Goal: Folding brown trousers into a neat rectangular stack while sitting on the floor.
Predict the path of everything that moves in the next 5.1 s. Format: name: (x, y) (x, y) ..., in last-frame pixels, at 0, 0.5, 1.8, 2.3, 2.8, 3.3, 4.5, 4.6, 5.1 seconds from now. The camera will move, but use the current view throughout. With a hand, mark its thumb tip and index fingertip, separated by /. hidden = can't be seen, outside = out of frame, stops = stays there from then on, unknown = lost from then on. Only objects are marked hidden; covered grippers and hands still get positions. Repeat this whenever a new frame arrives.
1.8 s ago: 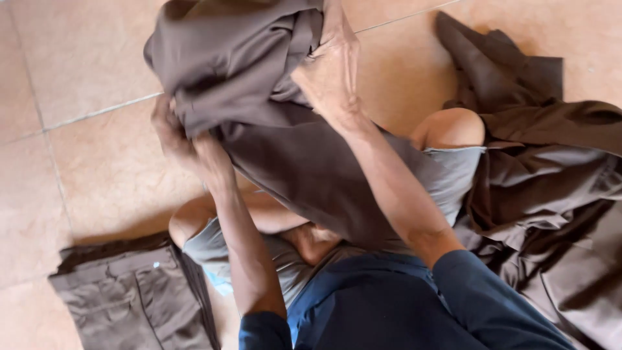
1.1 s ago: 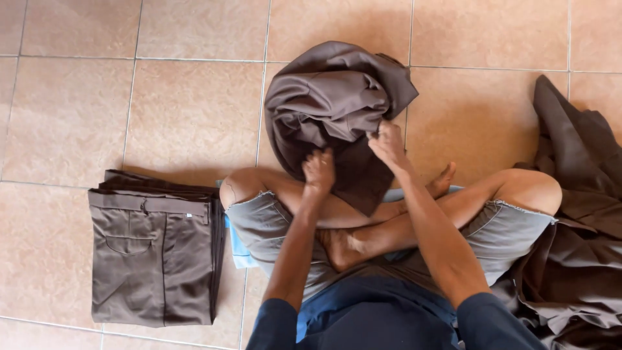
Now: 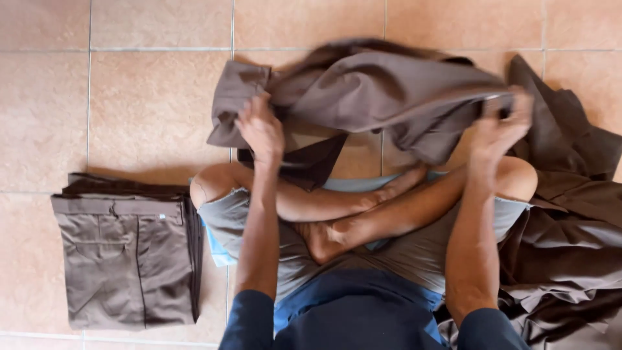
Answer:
brown trousers: (360, 95) (339, 107) (307, 98) (305, 103) (371, 118) (333, 107) (321, 124) (325, 119) (313, 122)
left hand: (267, 107)/(272, 98) (331, 166)/(313, 127) (297, 148)/(273, 117) (292, 135)/(291, 126) (294, 57)/(266, 43) (329, 172)/(320, 138) (349, 183)/(346, 169) (345, 181)/(342, 168) (254, 157)/(251, 147)
right hand: (485, 98)/(491, 89) (407, 145)/(429, 133) (354, 167)/(369, 124) (412, 163)/(403, 148) (509, 33)/(522, 18) (423, 151)/(438, 158) (372, 179)/(386, 158) (371, 180)/(379, 160) (413, 183)/(412, 160)

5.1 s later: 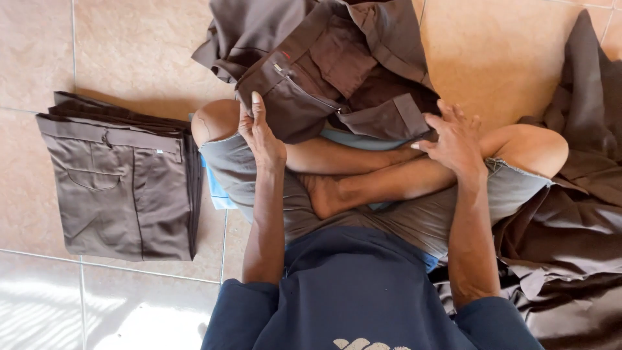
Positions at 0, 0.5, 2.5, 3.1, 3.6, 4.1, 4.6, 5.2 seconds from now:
brown trousers: (326, 63) (321, 79) (435, 10) (425, 8) (428, 29) (429, 38) (429, 46) (427, 47)
left hand: (257, 96)/(253, 84) (384, 128)/(392, 99) (279, 70)/(272, 80) (272, 81)/(272, 92) (266, 74)/(259, 91) (268, 77)/(270, 87) (273, 74)/(281, 77) (273, 75)/(280, 82)
right hand: (423, 145)/(426, 120) (405, 158)/(418, 144) (469, 88)/(475, 86) (482, 54)/(487, 35) (453, 82)/(451, 53) (482, 70)/(479, 68) (464, 103)/(462, 97) (478, 87)/(483, 81)

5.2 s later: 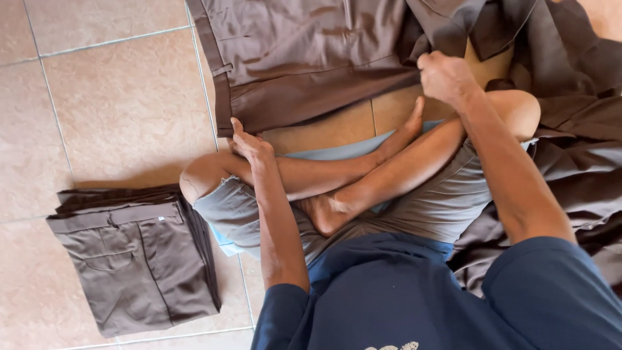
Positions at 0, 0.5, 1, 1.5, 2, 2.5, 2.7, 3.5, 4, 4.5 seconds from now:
brown trousers: (364, 53) (372, 52) (363, 45) (298, 67) (266, 102) (315, 23) (321, 57) (291, 50) (281, 55) (273, 54)
left hand: (231, 121)/(242, 124) (230, 122)/(238, 120) (294, 100)/(281, 80) (264, 93)/(273, 80) (173, 77)/(162, 59) (239, 116)/(241, 101) (266, 143)/(268, 140) (255, 126)/(245, 101) (285, 137)/(246, 96) (286, 114)/(245, 94)
right hand: (427, 75)/(429, 68) (431, 80)/(429, 73) (416, 64)/(413, 58) (339, 99)/(343, 89) (342, 106)/(346, 86) (413, 47)/(432, 25) (399, 99)/(386, 78) (396, 64)/(400, 45) (404, 48)/(401, 28) (399, 38)/(395, 36)

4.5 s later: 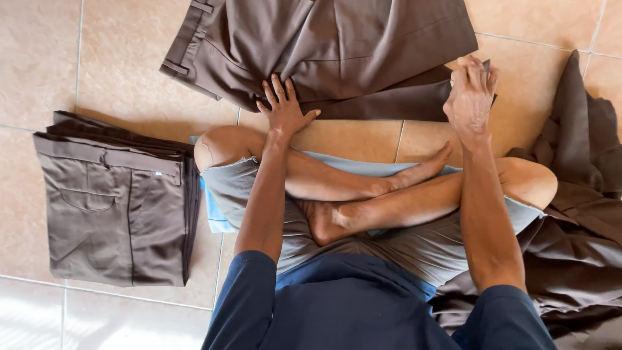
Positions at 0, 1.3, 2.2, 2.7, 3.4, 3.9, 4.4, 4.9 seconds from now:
brown trousers: (330, 53) (332, 52) (345, 55) (354, 51) (349, 63) stops
left hand: (318, 113)/(285, 81) (306, 96)/(306, 95) (308, 110)/(310, 106) (320, 117)/(318, 95) (336, 114)/(338, 114) (340, 122)/(339, 120) (345, 126)/(351, 113) (347, 133)/(353, 115)
right hand: (458, 81)/(455, 78) (435, 81)/(433, 66) (474, 100)/(496, 102) (511, 87)/(519, 88) (493, 106)/(505, 102) (469, 107)/(476, 90) (489, 113)/(493, 111) (507, 66)/(512, 65)

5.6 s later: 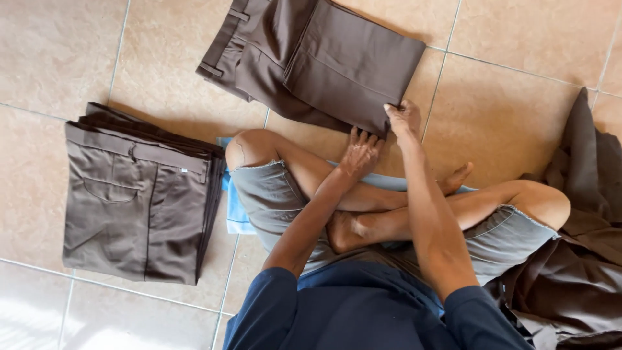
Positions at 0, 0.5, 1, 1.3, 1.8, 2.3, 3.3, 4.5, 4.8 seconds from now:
brown trousers: (316, 63) (361, 83) (366, 76) (364, 75) (356, 81) (365, 76) (373, 86) (359, 92) (367, 90)
left hand: (380, 154)/(381, 142) (357, 134)/(352, 120) (397, 102)/(378, 95) (387, 98)/(381, 92) (363, 106)/(358, 103) (363, 100)/(358, 97) (372, 111)/(375, 105) (372, 156)/(377, 161) (343, 124)/(324, 104)
right hand: (390, 106)/(397, 108) (482, 134)/(498, 139) (478, 123)/(495, 131) (485, 118)/(490, 129) (467, 127)/(476, 129) (475, 127)/(484, 136) (512, 124)/(523, 127) (417, 120)/(432, 120) (378, 138)/(396, 117)

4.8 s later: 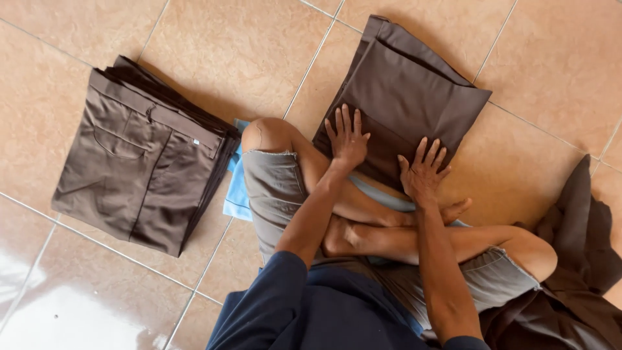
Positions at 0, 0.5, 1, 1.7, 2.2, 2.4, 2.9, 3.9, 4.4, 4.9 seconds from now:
brown trousers: (403, 107) (405, 105) (447, 72) (420, 113) (427, 113) (429, 111) (431, 103) (432, 108) (417, 102) (421, 110)
left hand: (372, 135)/(358, 111) (350, 111)/(338, 94) (515, 86)/(543, 84) (380, 150)/(366, 135) (376, 148)/(366, 140) (375, 147)/(365, 137) (353, 130)/(349, 121) (374, 100)/(362, 88) (353, 99)/(347, 99) (356, 104)/(350, 101)
right hand: (403, 156)/(425, 140) (401, 153)/(424, 140) (559, 81)/(560, 50) (434, 156)/(440, 162) (423, 165)/(426, 175) (428, 163)/(434, 168) (478, 144)/(493, 146) (466, 136)/(481, 125) (457, 150)/(466, 154) (467, 138)/(472, 144)

